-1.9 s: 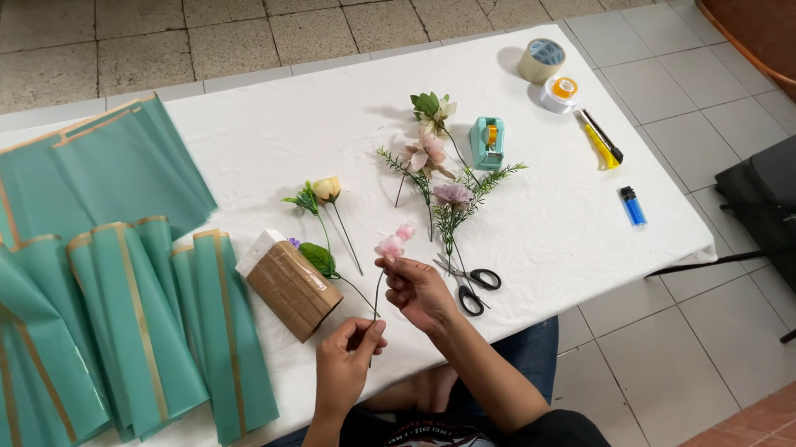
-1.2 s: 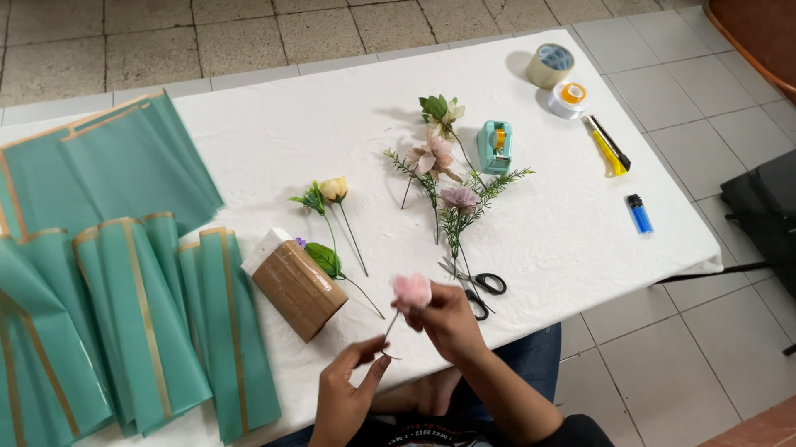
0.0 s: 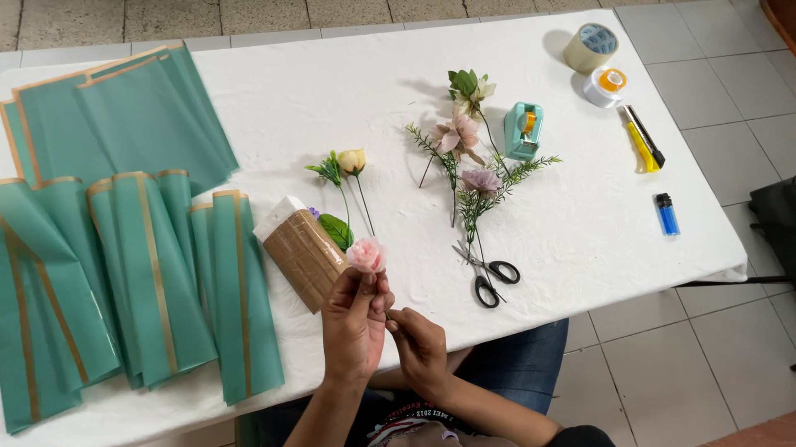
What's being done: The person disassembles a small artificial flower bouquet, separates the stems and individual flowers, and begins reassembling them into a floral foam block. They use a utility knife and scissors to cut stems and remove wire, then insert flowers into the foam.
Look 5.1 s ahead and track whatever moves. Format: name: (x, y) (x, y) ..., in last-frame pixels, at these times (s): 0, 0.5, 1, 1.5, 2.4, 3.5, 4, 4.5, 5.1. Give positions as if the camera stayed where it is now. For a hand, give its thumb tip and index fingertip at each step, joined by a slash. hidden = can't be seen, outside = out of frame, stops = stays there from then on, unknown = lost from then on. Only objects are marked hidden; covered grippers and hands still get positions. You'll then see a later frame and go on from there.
pink artificial rose head: (366, 256) (334, 295) (328, 292) (356, 264) (389, 242) (403, 298) (363, 318) (364, 315) (376, 319)
dark green wire stem: (387, 319) (377, 333) (381, 327) (385, 322) (437, 281) (439, 289) (439, 289) (464, 301) (457, 303)
left hand: (374, 279)/(376, 276) (354, 310)/(352, 306) (344, 303)/(344, 299) (364, 282)/(369, 276) (394, 260)/(396, 245) (395, 309)/(396, 301) (361, 328)/(360, 318) (371, 328)/(366, 309) (376, 330)/(381, 313)
right hand: (390, 324)/(381, 321) (379, 341)/(371, 342) (372, 325)/(362, 335) (387, 328)/(382, 343) (457, 306)/(446, 302) (409, 306)/(396, 303) (389, 304)/(391, 307) (411, 289)/(408, 287) (415, 309)/(408, 315)

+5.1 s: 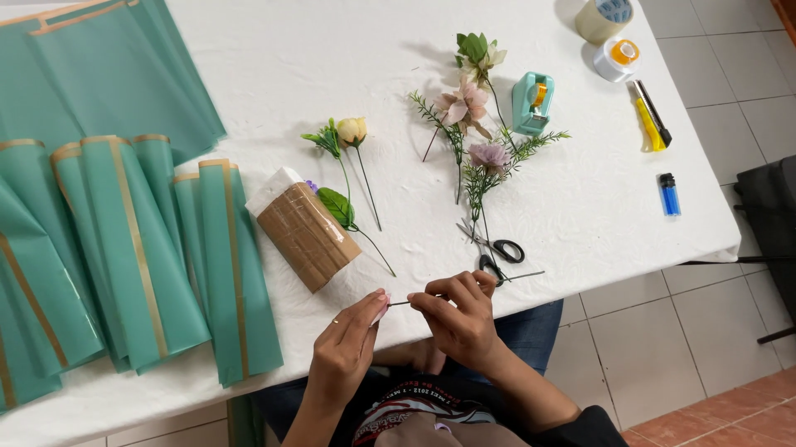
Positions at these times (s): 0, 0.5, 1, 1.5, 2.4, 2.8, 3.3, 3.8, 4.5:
pink artificial rose head: (381, 304) (398, 317) (413, 283) (434, 259) (527, 212) stops
dark green wire stem: (466, 288) (484, 298) (470, 290) (522, 264) (585, 249) stops
green leaf sprig: (326, 139) (326, 139) (326, 139) (326, 139) (407, 262) (417, 273) (426, 274) (399, 280) (415, 286)
white berry cluster: hidden hidden hidden hidden (395, 247) (417, 264) (424, 272) (391, 269) (421, 277)
left hand: (378, 313)/(385, 297) (386, 327)/(397, 314) (379, 309)/(366, 274) (426, 306)/(408, 265) (404, 245)/(396, 238) (420, 276)/(416, 270) (413, 282)/(411, 270) (401, 281)/(399, 265) (410, 284)/(410, 285)
right hand: (421, 293)/(413, 299) (421, 334)/(411, 318) (433, 292)/(429, 285) (473, 264)/(470, 259) (538, 226)/(544, 214) (465, 277)/(464, 255) (444, 270)/(444, 251) (436, 271)/(442, 267) (428, 288)/(432, 279)

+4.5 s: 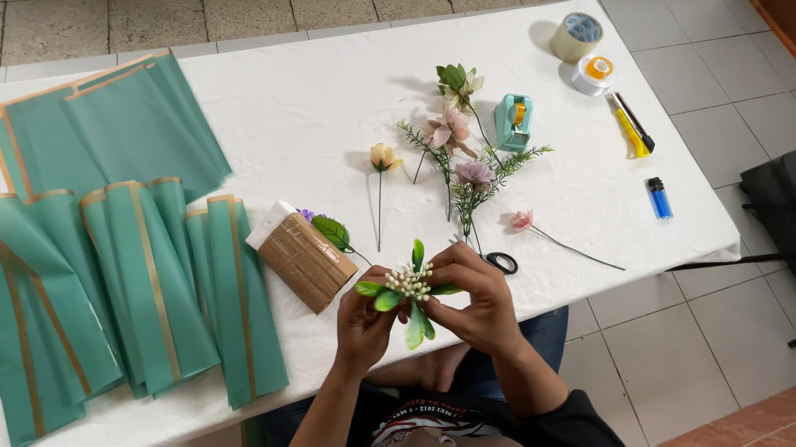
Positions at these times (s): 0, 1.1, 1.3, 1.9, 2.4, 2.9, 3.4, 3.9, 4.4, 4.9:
pink artificial rose head: (521, 221) (521, 221) (521, 221) (516, 226) (432, 320) (424, 300) (418, 285) (414, 276) (410, 268) (410, 268)
dark green wire stem: (576, 251) (576, 251) (576, 251) (581, 256) (520, 299) (461, 331) (545, 289) (529, 276) (522, 271) (551, 254)
green leaf sprig: (409, 294) (448, 342) (407, 290) (369, 222) (369, 222) (369, 222) (369, 222) (369, 222) (371, 222) (415, 311)
white berry cluster: (409, 283) (487, 290) (493, 255) (451, 263) stops
left hand: (403, 292)/(402, 293) (424, 341)/(428, 343) (393, 305)/(394, 301) (463, 276)/(453, 247) (454, 332)/(456, 292) (450, 341)/(450, 336) (420, 285)/(420, 278) (457, 272)/(456, 253) (388, 249)/(378, 240) (401, 287)/(405, 282)
right hand: (418, 293)/(420, 285) (480, 305)/(487, 306) (492, 268)/(500, 264) (536, 238)/(539, 235) (459, 310)/(457, 316) (472, 329)/(474, 333) (519, 285)/(514, 283) (497, 271)/(490, 268) (495, 265)/(492, 260) (512, 249)/(511, 241)

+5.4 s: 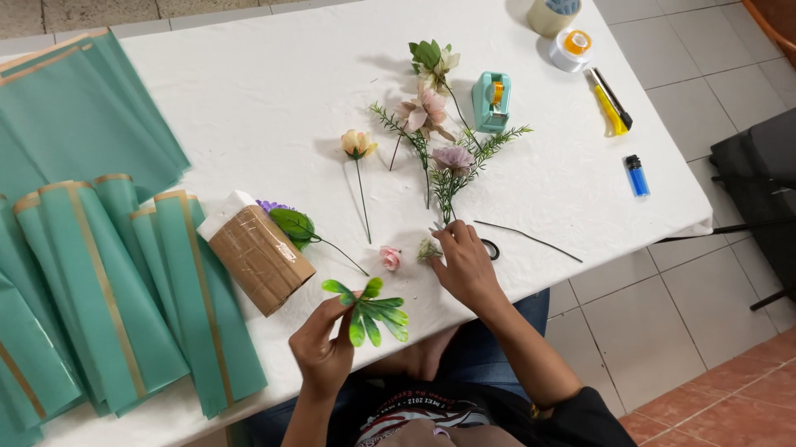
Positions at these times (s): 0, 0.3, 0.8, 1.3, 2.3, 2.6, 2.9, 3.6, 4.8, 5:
green leaf sprig: (369, 312) (370, 322) (386, 332) (401, 330) (402, 323) (401, 321) (408, 328) (412, 312) (403, 298) (405, 295)
white berry cluster: (428, 251) (420, 253) (430, 337) (418, 303) (415, 324) (416, 320) (426, 325) (432, 306) (421, 301) (422, 292)
left hand: (358, 311)/(355, 302) (354, 332)/(354, 319) (366, 337)/(365, 326) (371, 340)/(379, 325) (379, 340)/(378, 322) (380, 338)/(378, 322) (394, 343)/(383, 321) (387, 336)/(390, 329) (389, 332)/(388, 326) (393, 333)/(394, 325)
right hand: (433, 256)/(435, 233) (439, 249)/(407, 226) (432, 335)/(429, 318) (409, 319)/(415, 297) (416, 324)/(414, 312) (415, 326)/(413, 308) (425, 329)/(425, 299) (425, 312)/(429, 292) (397, 332)/(417, 277) (405, 316)/(427, 274)

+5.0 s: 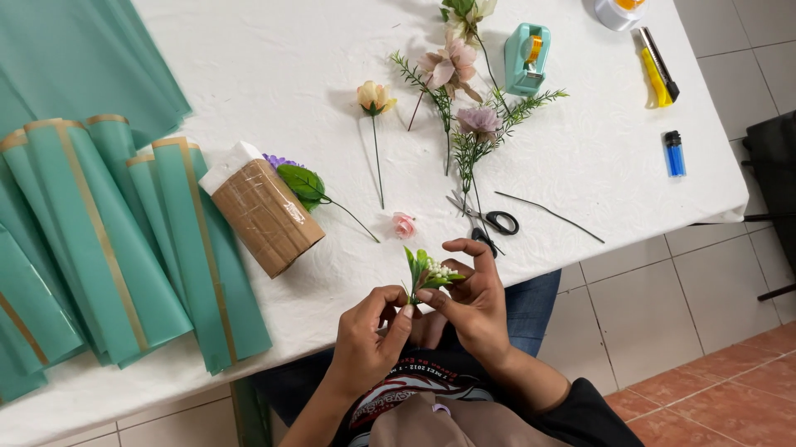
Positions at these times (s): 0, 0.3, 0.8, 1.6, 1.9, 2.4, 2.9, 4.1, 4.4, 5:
dark green wire stem: (552, 212) (552, 212) (552, 212) (555, 222) (461, 312) (459, 317) (408, 326) hidden hidden (470, 266)
green leaf sprig: (424, 273) (455, 239) (451, 234) (404, 65) stops
white berry cluster: (439, 268) (471, 233) (464, 228) hidden hidden hidden hidden hidden hidden hidden
thin light green sepal piece: hidden (421, 297) (409, 300) (355, 280) (364, 320) (372, 337) (386, 329) (402, 293) (428, 285) (459, 258)
left hand: (407, 310)/(407, 301) (408, 317)/(406, 323) (408, 305)/(408, 311) (368, 288)/(373, 270) (377, 313)/(371, 304) (387, 331)/(377, 325) (394, 327)/(369, 292) (411, 309)/(409, 310) (421, 299)/(416, 278) (402, 239)/(412, 231)
right hand: (420, 293)/(447, 250) (448, 259)/(478, 224) (440, 248)/(473, 213) (515, 202)/(513, 201) (434, 314)/(421, 308) (422, 332)/(408, 325) (417, 326)/(411, 323) (414, 318)/(420, 317) (439, 300)/(444, 298) (468, 271)/(472, 266)

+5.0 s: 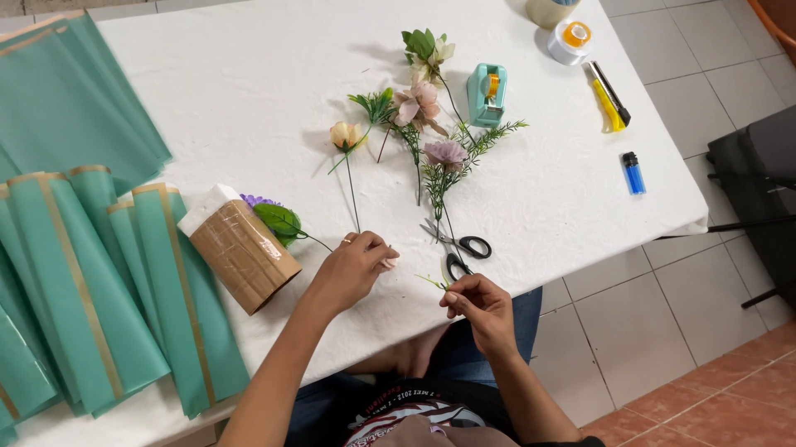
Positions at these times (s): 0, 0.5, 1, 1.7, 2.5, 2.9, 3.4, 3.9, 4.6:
pink artificial rose head: (387, 262) (379, 352) (366, 356) (365, 352) (371, 316) (371, 313) (360, 306) (364, 302) (328, 340)
dark green wire stem: (449, 291) (428, 316) (445, 300) (448, 304) hidden hidden hidden hidden hidden
thin light green sepal piece: (437, 283) (409, 336) (391, 343) (383, 341) (382, 338) (363, 334) (343, 322) (358, 321) (303, 347)
left hand: (382, 268)/(392, 259) (375, 349)/(388, 339) (367, 354)/(379, 341) (370, 350)/(374, 338) (379, 336)/(377, 314) (380, 324)/(376, 319) (367, 318)/(363, 309) (367, 319)/(364, 310) (350, 343)/(350, 337)
right hand: (446, 295)/(450, 290) (428, 315)/(420, 317) (418, 316)/(411, 321) (409, 320)/(398, 326) (390, 325)/(385, 314) (385, 327)/(392, 325) (377, 325)/(381, 321) (378, 322)/(377, 307) (355, 353)/(360, 352)

